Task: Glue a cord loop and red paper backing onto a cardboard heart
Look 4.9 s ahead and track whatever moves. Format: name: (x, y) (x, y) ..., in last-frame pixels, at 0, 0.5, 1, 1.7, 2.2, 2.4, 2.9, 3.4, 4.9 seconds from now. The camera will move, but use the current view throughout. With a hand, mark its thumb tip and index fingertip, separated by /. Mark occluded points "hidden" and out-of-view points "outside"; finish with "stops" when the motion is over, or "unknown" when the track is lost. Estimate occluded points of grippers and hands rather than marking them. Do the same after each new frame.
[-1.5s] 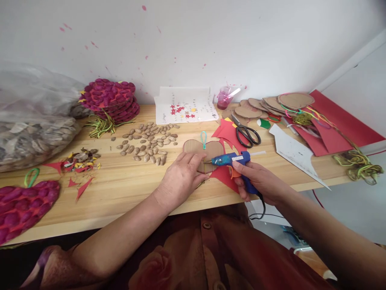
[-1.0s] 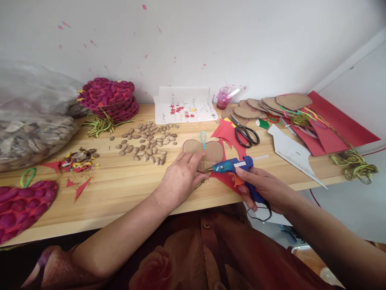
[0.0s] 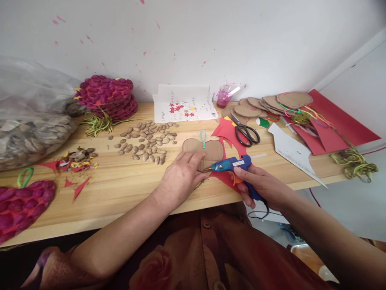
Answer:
blue hot glue gun: (238, 165) (239, 166) (238, 162) (239, 162) (238, 155) (239, 157) (236, 157) (235, 153) (235, 149)
left hand: (207, 174)/(205, 157) (206, 174)/(205, 157) (206, 173)/(205, 158) (207, 173)/(205, 158) (206, 174)/(205, 157) (206, 174)/(205, 158) (206, 174)/(201, 163) (207, 175)/(200, 169) (207, 175)/(202, 170)
right hand: (233, 168)/(242, 184) (235, 168)/(245, 188) (233, 163)/(241, 180) (234, 163)/(243, 180) (231, 157)/(240, 173) (232, 159)/(241, 175) (229, 158)/(238, 175) (228, 153)/(235, 168) (226, 152)/(236, 165)

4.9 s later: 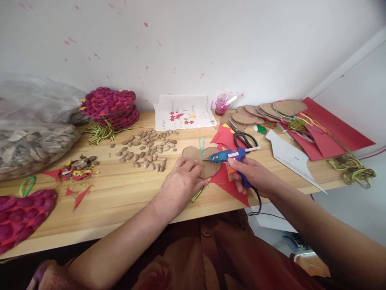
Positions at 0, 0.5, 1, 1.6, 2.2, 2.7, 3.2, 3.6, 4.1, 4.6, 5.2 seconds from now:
right hand: (225, 159)/(235, 171) (227, 162)/(237, 174) (228, 163)/(239, 176) (226, 164)/(239, 178) (227, 165)/(240, 178) (226, 165)/(239, 180) (227, 164)/(237, 179) (228, 160)/(239, 174) (227, 167)/(243, 182) (226, 167)/(239, 178) (227, 163)/(238, 177)

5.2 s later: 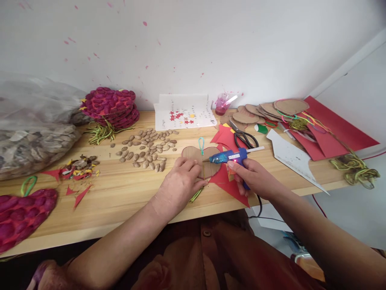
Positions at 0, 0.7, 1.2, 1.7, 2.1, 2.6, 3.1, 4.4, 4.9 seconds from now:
blue hot glue gun: (234, 158) (234, 159) (233, 160) (234, 157) (237, 166) (237, 168) (237, 167) (233, 158) (241, 156)
left hand: (207, 183)/(201, 176) (207, 182)/(201, 176) (207, 182)/(201, 176) (206, 183)/(200, 176) (208, 182)/(201, 176) (208, 182)/(201, 176) (207, 181)/(201, 175) (206, 183)/(200, 176) (193, 169)/(197, 166)
right hand: (227, 163)/(238, 177) (226, 162)/(237, 175) (226, 163)/(237, 176) (226, 160)/(237, 172) (231, 168)/(242, 183) (230, 171)/(241, 185) (231, 170)/(242, 186) (226, 158)/(237, 174) (235, 155)/(233, 172)

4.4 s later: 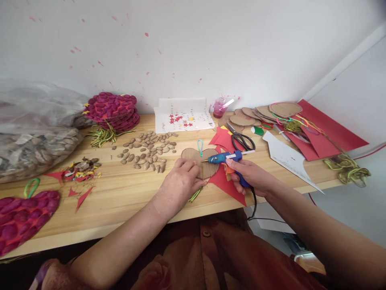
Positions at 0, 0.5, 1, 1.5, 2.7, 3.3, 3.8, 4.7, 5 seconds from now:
blue hot glue gun: (230, 159) (238, 156) (258, 159) (278, 163) (263, 162) (259, 162) (252, 161) (281, 141) (284, 146)
cardboard heart with cord loop: (200, 164) (202, 163) (203, 162) (206, 164) (207, 169) (201, 171) (202, 168) (216, 171) (216, 171)
large red paper offcut with curved cutouts: (224, 182) (224, 182) (224, 182) (224, 182) (224, 182) (224, 182) (224, 182) (241, 160) (244, 161)
left hand: (205, 183)/(199, 176) (193, 170)/(196, 167) (195, 182)/(199, 178) (198, 180)/(201, 177) (202, 188)/(206, 174) (200, 193)/(197, 185) (195, 205)/(194, 205) (224, 144)/(222, 142) (226, 141)/(225, 140)
right hand: (224, 158)/(234, 174) (232, 156)/(231, 172) (259, 157)/(256, 173) (266, 170)/(263, 167) (254, 171)/(252, 172) (251, 171)/(249, 172) (245, 167)/(242, 168) (270, 142)/(272, 143) (273, 148)/(272, 149)

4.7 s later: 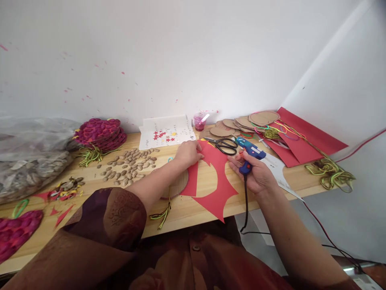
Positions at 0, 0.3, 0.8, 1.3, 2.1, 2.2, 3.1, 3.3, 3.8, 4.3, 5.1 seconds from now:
blue hot glue gun: (250, 151) (251, 155) (252, 159) (254, 161) (267, 157) (264, 157) (251, 168) (240, 171) (212, 176) (212, 179) (219, 181)
large red paper offcut with curved cutouts: (220, 171) (220, 171) (224, 167) (237, 185) (237, 190) (237, 190) (216, 198) (196, 206) (168, 199) (164, 195) (163, 183)
left hand: (202, 156)/(200, 154) (202, 153)/(200, 152) (205, 146)/(204, 142) (197, 161)/(194, 158) (205, 149)/(202, 149) (205, 147)/(202, 148) (217, 213)/(215, 208) (188, 218)/(190, 220) (182, 195)/(181, 202) (174, 183)/(175, 184) (168, 172)/(170, 178)
right hand: (241, 152)/(243, 152) (241, 158)/(242, 158) (244, 164)/(242, 162) (245, 168)/(241, 164) (256, 163)/(254, 160) (255, 163)/(253, 160) (240, 179)/(235, 174) (230, 182)/(226, 178) (204, 187)/(199, 184) (206, 191)/(201, 188) (213, 194)/(207, 190)

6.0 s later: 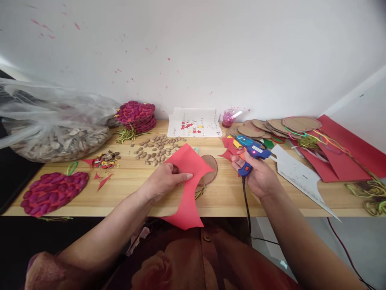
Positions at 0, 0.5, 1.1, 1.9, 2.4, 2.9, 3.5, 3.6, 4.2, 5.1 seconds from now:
blue hot glue gun: (253, 150) (237, 157) (244, 158) (234, 151) (230, 151) (229, 152) (228, 152) (229, 152) (238, 154) (238, 154)
large red paper offcut with curved cutouts: (191, 180) (183, 180) (192, 184) (197, 183) (196, 184) (196, 181) (199, 179) (201, 180) (204, 178) (204, 179)
left hand: (195, 175)/(186, 181) (188, 177)/(188, 176) (201, 180)/(193, 174) (205, 178)/(198, 164) (204, 181)/(194, 165) (196, 189)/(194, 185) (199, 185)/(196, 188) (201, 184)/(196, 187) (203, 184)/(199, 186) (206, 185)/(212, 171)
right hand: (241, 152)/(241, 153) (226, 163)/(226, 164) (235, 162)/(232, 164) (225, 155)/(223, 158) (220, 156)/(220, 158) (218, 156)/(219, 158) (218, 156)/(219, 158) (219, 155)/(220, 158) (228, 157)/(227, 160) (227, 158)/(226, 161)

